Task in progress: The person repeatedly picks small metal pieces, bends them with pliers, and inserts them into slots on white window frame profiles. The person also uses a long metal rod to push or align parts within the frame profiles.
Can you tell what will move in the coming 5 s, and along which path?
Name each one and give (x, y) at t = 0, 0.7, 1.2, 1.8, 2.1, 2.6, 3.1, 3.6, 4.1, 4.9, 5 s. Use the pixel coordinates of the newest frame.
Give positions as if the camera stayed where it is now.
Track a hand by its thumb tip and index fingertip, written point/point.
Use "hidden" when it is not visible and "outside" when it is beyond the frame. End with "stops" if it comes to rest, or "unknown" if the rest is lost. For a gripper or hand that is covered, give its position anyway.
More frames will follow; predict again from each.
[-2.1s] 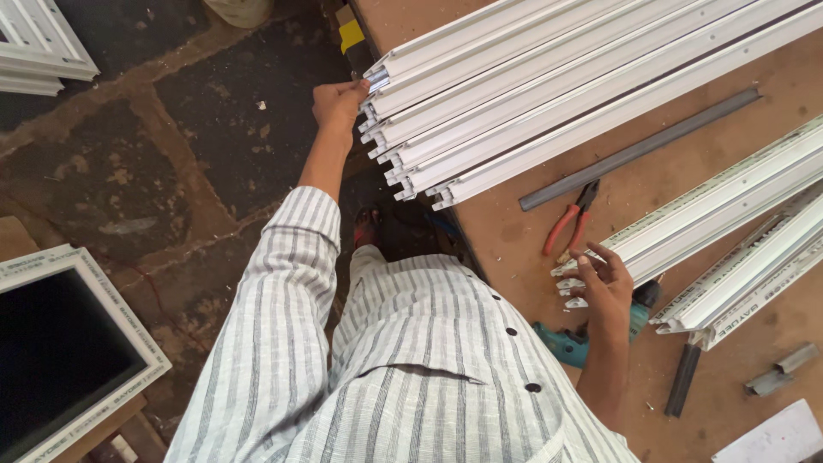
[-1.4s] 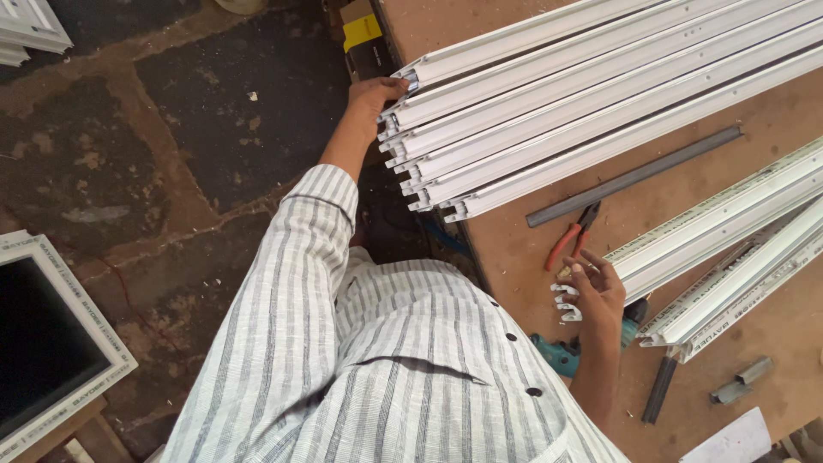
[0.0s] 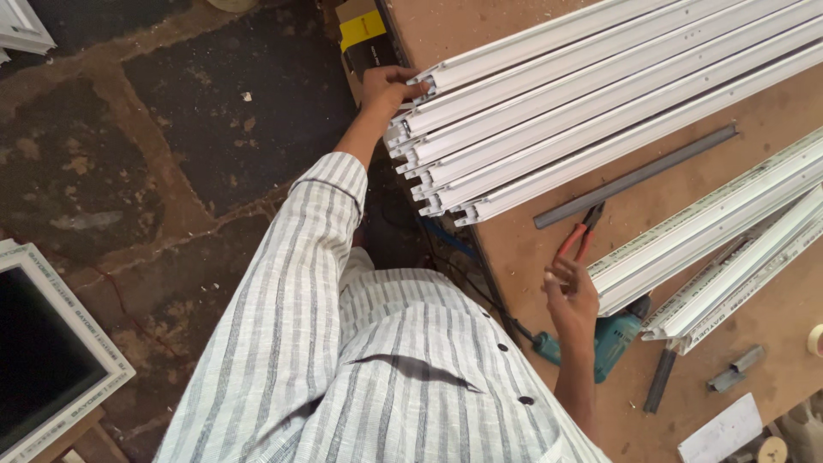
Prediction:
long grey metal rod: (635, 176) (635, 176) (635, 176) (635, 176) (635, 176) (635, 176) (635, 176) (635, 176) (635, 176) (604, 236) (557, 266)
white window frame profile: (540, 36) (561, 21) (568, 18) (577, 15) (576, 14) (568, 22) (519, 39) stops
left hand: (436, 82)/(428, 69) (443, 80)/(431, 59) (442, 80)/(431, 68) (448, 81)/(438, 70) (443, 84)/(437, 69) (438, 82)/(430, 67) (304, 146)/(301, 138) (258, 165)/(260, 159) (291, 169)/(290, 160) (280, 120)/(272, 113) (274, 65)/(270, 59)
right hand: (550, 270)/(560, 253) (480, 59)/(484, 31) (488, 61)/(494, 39) (494, 61)/(501, 41) (493, 62)/(500, 42) (477, 59)/(482, 37) (479, 73)/(496, 24) (559, 283)/(580, 278) (614, 190)/(643, 196) (618, 210)/(639, 206) (578, 239)/(597, 235)

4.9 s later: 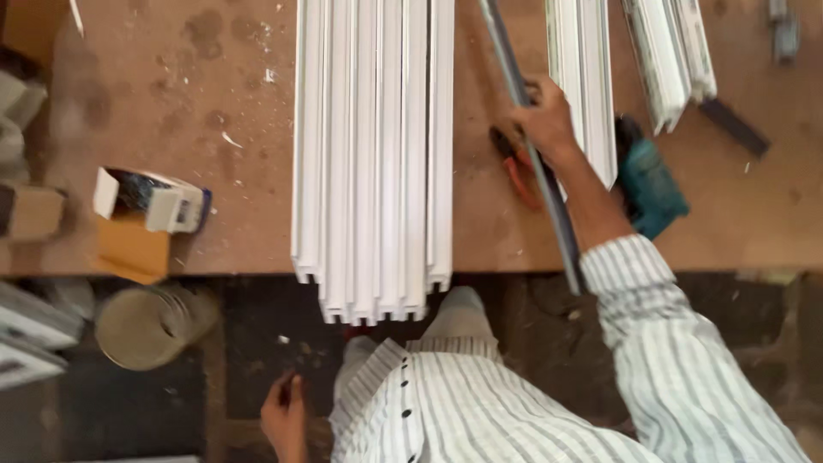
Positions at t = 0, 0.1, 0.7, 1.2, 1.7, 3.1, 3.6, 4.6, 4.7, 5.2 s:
long grey metal rod: (532, 135) (538, 207) (502, 391) (479, 390) (412, 402) (402, 401) (414, 401) (418, 388) (418, 369) (440, 358)
white window frame profile with printed tape: (441, 135) (441, 135) (441, 135) (441, 135) (429, 211) (432, 224) (429, 218) (426, 216) (428, 218) (449, 200)
left hand: (297, 377)/(290, 376) (252, 367)/(248, 363) (290, 292)/(293, 282) (389, 228)/(371, 199) (420, 193)/(424, 151) (423, 198)/(426, 145) (419, 195)/(430, 159) (423, 186)/(429, 184) (424, 188)/(436, 179) (442, 189)/(456, 174)
right hand: (510, 115)/(520, 83) (519, 180)/(525, 150) (494, 409)/(486, 396) (478, 383)/(469, 378) (413, 415)/(405, 420) (404, 410)/(392, 424) (414, 406)/(408, 425) (416, 382)/(411, 402) (413, 374)/(409, 391) (437, 356)/(433, 372)

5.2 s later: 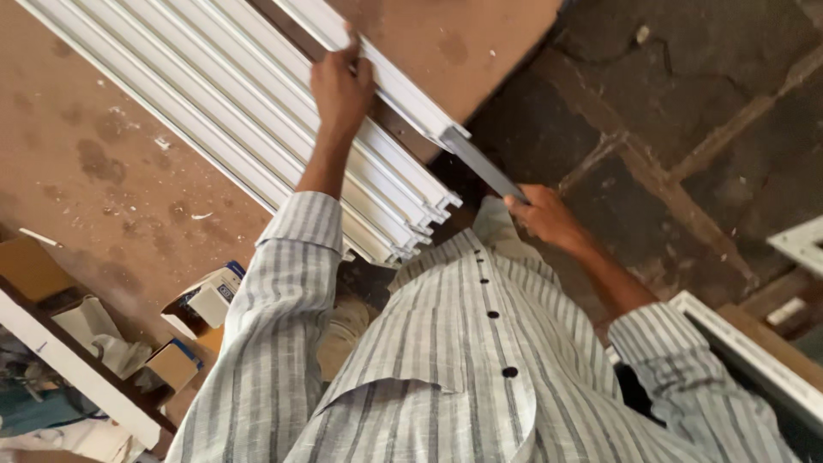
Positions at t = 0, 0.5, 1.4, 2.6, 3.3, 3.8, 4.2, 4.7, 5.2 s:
long grey metal rod: (514, 195) (548, 187) (525, 167) (484, 157) (461, 156) (533, 199) (519, 176) (501, 166) (489, 162)
white window frame profile with printed tape: (366, 62) (359, 22) outside outside outside (347, 23) (337, 7) outside (369, 39)
left hand: (361, 59)/(358, 28) (395, 79)/(385, 44) (391, 8)/outside (384, 32)/outside (399, 53)/(347, 3) outside outside outside (378, 4)/outside
right hand: (507, 198)/(516, 213) (512, 165)/(527, 158) (585, 232)/(583, 225) (536, 218)/(543, 210) (510, 223)/(519, 215) (583, 264)/(585, 255) (569, 239)/(570, 229) (550, 227)/(555, 220) (537, 224)/(541, 221)

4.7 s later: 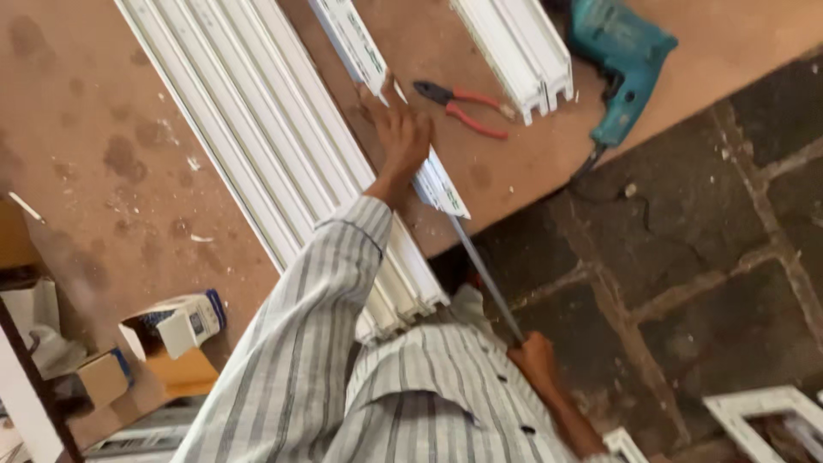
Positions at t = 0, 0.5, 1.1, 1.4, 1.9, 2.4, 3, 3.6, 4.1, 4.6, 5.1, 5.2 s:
long grey metal rod: (486, 279) (477, 273) (481, 265) (468, 260) (474, 245) (462, 237) (474, 249) (485, 254) (488, 261) (522, 299) (482, 262) (485, 265)
white window frame profile with printed tape: (383, 93) (408, 147) (420, 156) (406, 125) (405, 119) (380, 92) (376, 104) (368, 107) (369, 105) (370, 104) (324, 16) (331, 27)
left hand: (425, 102)/(395, 73) (424, 123)/(413, 111) (418, 124)/(418, 105) (414, 113)/(409, 88) (425, 113)/(423, 84) (420, 116)/(418, 92) (436, 147)/(435, 137) (448, 165)/(444, 153) (448, 166)/(445, 156) (465, 172)/(455, 161) stops
right hand: (516, 352)/(522, 345) (505, 347)/(510, 344) (515, 338)/(517, 326) (493, 328)/(503, 316) (489, 298)/(496, 297) (470, 278)/(483, 273) (472, 279)/(482, 278) (481, 281)/(496, 275) (486, 294)/(500, 289) (543, 380)/(553, 374) (479, 280)/(494, 276) (476, 277)/(492, 278)

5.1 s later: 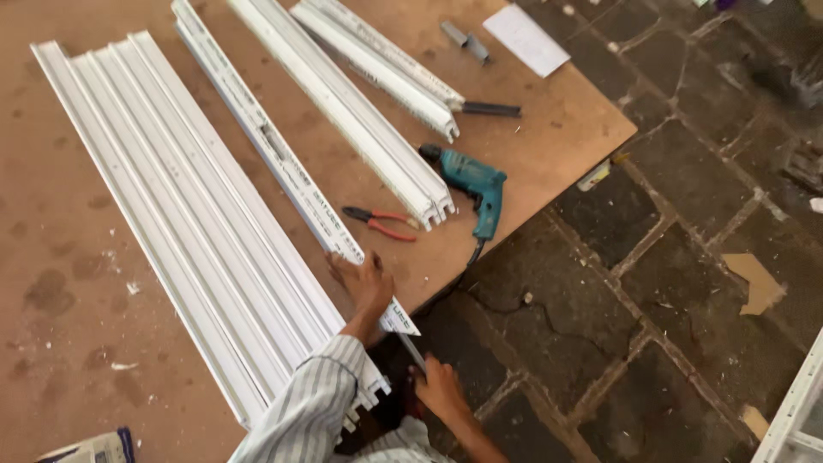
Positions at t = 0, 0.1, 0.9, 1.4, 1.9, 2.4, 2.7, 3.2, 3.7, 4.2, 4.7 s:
long grey metal rod: (411, 350) (415, 351) (488, 449) (469, 436) (476, 417) (455, 458) (440, 462) (437, 462) outside outside (456, 454)
white window frame profile with printed tape: (280, 157) (284, 163) (306, 203) (375, 309) stops
white window frame profile with printed tape: (251, 203) (251, 203) (251, 203) (251, 203) (302, 239) (347, 306) (348, 312) (353, 317) stops
left hand: (383, 271)/(377, 260) (382, 268)/(378, 258) (389, 297)/(367, 260) (343, 373)/(359, 336) (373, 308)/(387, 295) (359, 324)/(361, 319) stops
right hand: (411, 367)/(424, 363) (408, 362)/(422, 363) outside outside outside outside outside outside outside outside outside

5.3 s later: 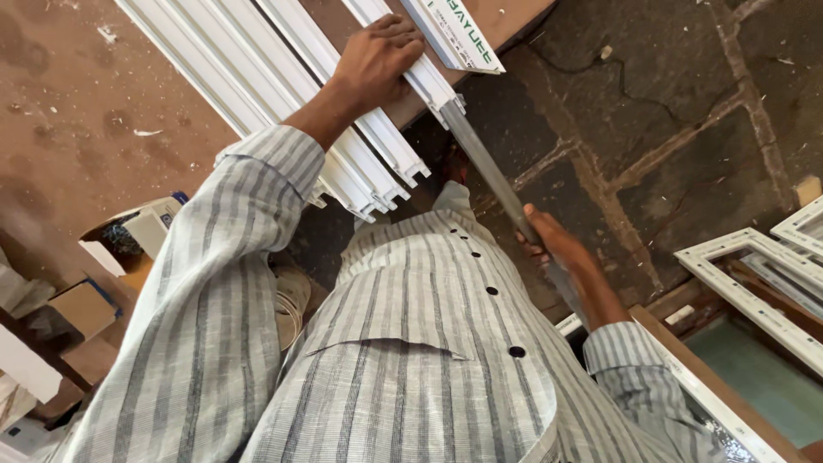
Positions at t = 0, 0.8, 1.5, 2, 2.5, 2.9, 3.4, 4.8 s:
long grey metal rod: (514, 210) (521, 204) (438, 126) (440, 123) (437, 126) (443, 132) (466, 160) (437, 134)
white window frame profile with printed tape: (403, 54) (369, 6) outside outside outside (350, 11) outside outside
left hand: (411, 69)/(416, 50) (418, 93)/(399, 81) (381, 1)/outside (382, 8)/outside (382, 6)/outside (386, 5)/outside outside outside
right hand: (529, 204)/(524, 240) (505, 187)/(514, 187) (470, 161)/(473, 176) (469, 160)/(471, 172) (465, 161)/(464, 171) (469, 171)/(472, 190) (496, 224)/(506, 230) (459, 183)/(464, 179)

